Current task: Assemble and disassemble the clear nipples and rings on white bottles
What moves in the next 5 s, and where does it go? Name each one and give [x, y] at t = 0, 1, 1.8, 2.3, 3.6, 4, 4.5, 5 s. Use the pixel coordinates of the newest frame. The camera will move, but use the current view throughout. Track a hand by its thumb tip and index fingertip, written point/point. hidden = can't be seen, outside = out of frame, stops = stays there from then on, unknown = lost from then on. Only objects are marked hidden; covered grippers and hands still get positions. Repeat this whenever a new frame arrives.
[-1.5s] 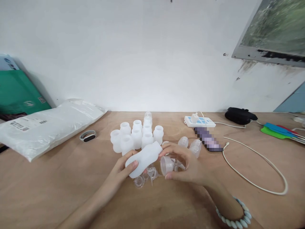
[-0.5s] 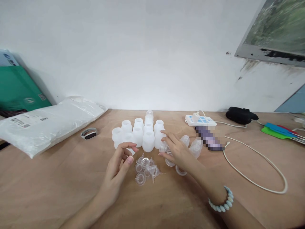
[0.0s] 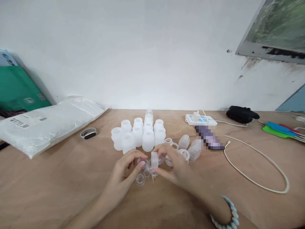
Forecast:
clear screw ring: [154, 160] [151, 175] [180, 155] [179, 159] [170, 172] stops
clear silicone nipple: [162, 160] [157, 172] [141, 169] [142, 171] [142, 172] [142, 172] hidden hidden
white plastic bottle: [149, 120] [149, 120] [149, 120] [149, 120] [149, 120] [151, 107] [146, 164] [142, 164]
clear dome cap: [149, 113] [149, 113] [149, 113] [149, 113] [149, 113] [161, 99] [170, 149] [174, 156]
clear screw ring: hidden hidden hidden hidden hidden [158, 102] [163, 152] [164, 159]
clear silicone nipple: hidden hidden hidden hidden hidden hidden [169, 150] [171, 157]
left hand: [144, 161]/[148, 162] [150, 171]/[142, 180] [141, 169]/[139, 178] [134, 172]/[127, 183] [128, 166]/[133, 172] [132, 157]/[136, 159] [143, 171]/[143, 156] [143, 169]/[137, 163]
right hand: [152, 169]/[155, 158] [148, 193]/[147, 169] [175, 159]/[173, 152] [176, 168]/[174, 156] [158, 118]/[155, 113] [157, 103]/[159, 98] [165, 147]/[165, 148] [167, 154]/[168, 158]

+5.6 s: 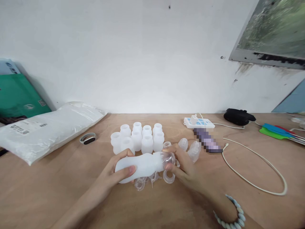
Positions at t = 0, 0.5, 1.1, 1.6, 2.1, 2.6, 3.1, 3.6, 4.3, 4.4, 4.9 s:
white plastic bottle: [138, 167] [141, 165] [148, 175] [143, 166] [142, 166] [142, 167] [142, 166] [134, 155] [145, 165] [145, 167] [140, 167]
clear dome cap: [168, 161] [171, 156] [172, 160] [169, 158] [172, 159] [170, 159] [170, 159] [192, 133] [184, 142] stops
clear screw ring: [159, 162] [162, 158] [166, 162] [161, 160] [161, 161] [161, 161] [161, 161] [150, 143] [162, 157] [163, 158] [159, 163]
clear silicone nipple: [166, 161] [169, 157] [171, 160] [168, 158] [169, 160] [168, 160] [168, 159] [156, 140] [169, 154] [170, 156] [167, 162]
left hand: [136, 164]/[131, 169] [140, 169]/[136, 162] [146, 180]/[145, 170] [141, 164]/[137, 167] [140, 164]/[137, 167] [138, 163]/[135, 169] [138, 163]/[136, 167] [131, 152]/[130, 156] [146, 172]/[139, 162] [148, 175]/[141, 164] [137, 160]/[134, 172]
right hand: [163, 164]/[162, 157] [165, 151]/[169, 156] [166, 146]/[172, 157] [169, 151]/[172, 159] [168, 154]/[172, 158] [172, 149]/[175, 159] [172, 150]/[176, 158] [192, 128]/[192, 128] [159, 165]/[157, 155] [159, 161]/[160, 158] [156, 174]/[154, 153]

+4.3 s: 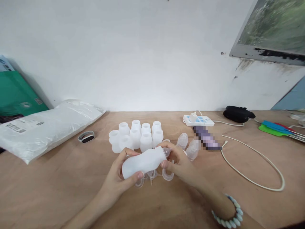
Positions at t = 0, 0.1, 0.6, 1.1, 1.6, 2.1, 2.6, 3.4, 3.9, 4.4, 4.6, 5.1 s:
white plastic bottle: [142, 163] [142, 165] [138, 165] [138, 162] [140, 163] [120, 147] [141, 155] [167, 129] [166, 133] stops
clear screw ring: [161, 155] [161, 156] [157, 161] [157, 155] [158, 157] [167, 145] [163, 161] [171, 130] [164, 143] [141, 170] [141, 172] [144, 181]
clear silicone nipple: [167, 152] [168, 154] [165, 159] [164, 152] [165, 155] [176, 146] [173, 162] [172, 149] [171, 142] [149, 172] [148, 174] [152, 177]
left hand: [144, 170]/[137, 160] [146, 173]/[139, 162] [134, 158]/[132, 170] [138, 164]/[133, 162] [140, 163]/[134, 163] [117, 149]/[125, 144] [138, 165]/[133, 148] [133, 162]/[131, 145] [138, 164]/[141, 156] [147, 167]/[149, 174] [149, 169]/[149, 176] [146, 177]/[144, 185]
right hand: [157, 163]/[155, 153] [157, 159]/[158, 156] [154, 172]/[152, 151] [160, 162]/[156, 143] [159, 159]/[154, 151] [167, 152]/[168, 139] [163, 166]/[160, 149] [171, 134]/[170, 131] [163, 147]/[163, 139] [144, 181]/[142, 175] [144, 183]/[141, 178] [144, 193]/[139, 176]

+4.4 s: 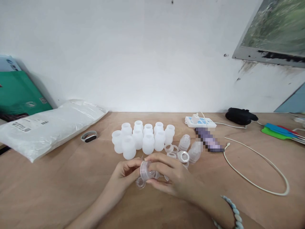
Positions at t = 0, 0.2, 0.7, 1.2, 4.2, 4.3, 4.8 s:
clear screw ring: [144, 170] [144, 172] [148, 182] [154, 170] [173, 153] stops
clear silicone nipple: [152, 173] [152, 175] [155, 178] [147, 175] [131, 172] stops
left hand: [151, 167]/[152, 174] [152, 170]/[153, 177] [149, 177]/[147, 186] [146, 173]/[137, 184] [102, 136]/[105, 140] [106, 138]/[106, 143] [114, 147]/[112, 152]
right hand: [148, 181]/[146, 176] [148, 183]/[145, 179] [148, 193]/[143, 177] [158, 180]/[152, 160] unknown

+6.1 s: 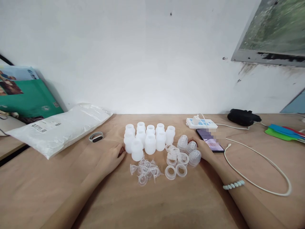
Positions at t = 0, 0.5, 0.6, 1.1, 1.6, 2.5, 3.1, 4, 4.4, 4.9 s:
clear screw ring: [171, 172] [171, 172] [171, 172] [171, 173] [160, 183] [156, 169] [155, 182] [152, 179] [159, 173] [164, 167]
clear silicone nipple: [133, 169] [133, 169] [133, 169] [136, 169] [135, 170] [160, 172] [161, 180] [160, 177] [167, 173] [171, 167]
left hand: [124, 151]/[122, 154] [125, 147]/[125, 144] [133, 155]/[135, 153] [145, 167]/[146, 170] [148, 161]/[147, 170] [158, 175]/[155, 173] [162, 192]/[160, 173] [162, 194]/[154, 168] [140, 154]/[137, 142] [139, 158]/[138, 158]
right hand: [191, 147]/[188, 144] [199, 134]/[195, 134] [199, 134]/[196, 133] [169, 180]/[171, 170] [162, 182]/[159, 175] [161, 174]/[164, 176] [160, 179]/[169, 187] [158, 190]/[158, 175] [160, 183]/[158, 166] [165, 174]/[163, 158]

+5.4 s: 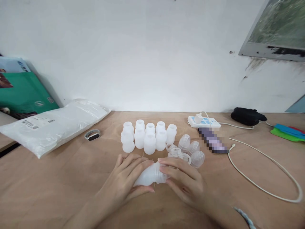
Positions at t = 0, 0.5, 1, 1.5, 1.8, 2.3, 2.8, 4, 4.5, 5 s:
clear screw ring: [162, 173] [160, 175] [161, 173] [161, 177] [155, 168] [158, 172] [162, 179] [158, 173] [156, 169] [155, 173]
clear dome cap: [184, 142] [184, 142] [184, 142] [184, 142] [184, 142] [184, 142] [184, 142] [185, 142] [184, 144] [164, 171]
clear silicone nipple: [169, 175] [168, 175] [168, 172] [168, 176] [162, 165] [163, 170] [169, 178] [166, 172] [163, 167] [162, 171]
white plastic bottle: [146, 176] [147, 178] [148, 175] [149, 179] [143, 172] [147, 175] [150, 182] [145, 178] [143, 175] [143, 177]
left hand: [152, 188]/[153, 165] [155, 188]/[156, 169] [155, 182]/[153, 166] [157, 186]/[155, 169] [152, 176]/[148, 162] [155, 182]/[152, 164] [149, 186]/[155, 174] [153, 182]/[153, 164] [152, 180]/[149, 163] [153, 182]/[152, 165]
right hand: [170, 176]/[158, 171] [160, 187]/[161, 169] [160, 185]/[160, 159] [166, 168]/[165, 176] [169, 172]/[157, 188] [160, 179]/[153, 165] [160, 181]/[158, 176] [186, 142]/[184, 132] [188, 147]/[190, 138] [166, 180]/[167, 166]

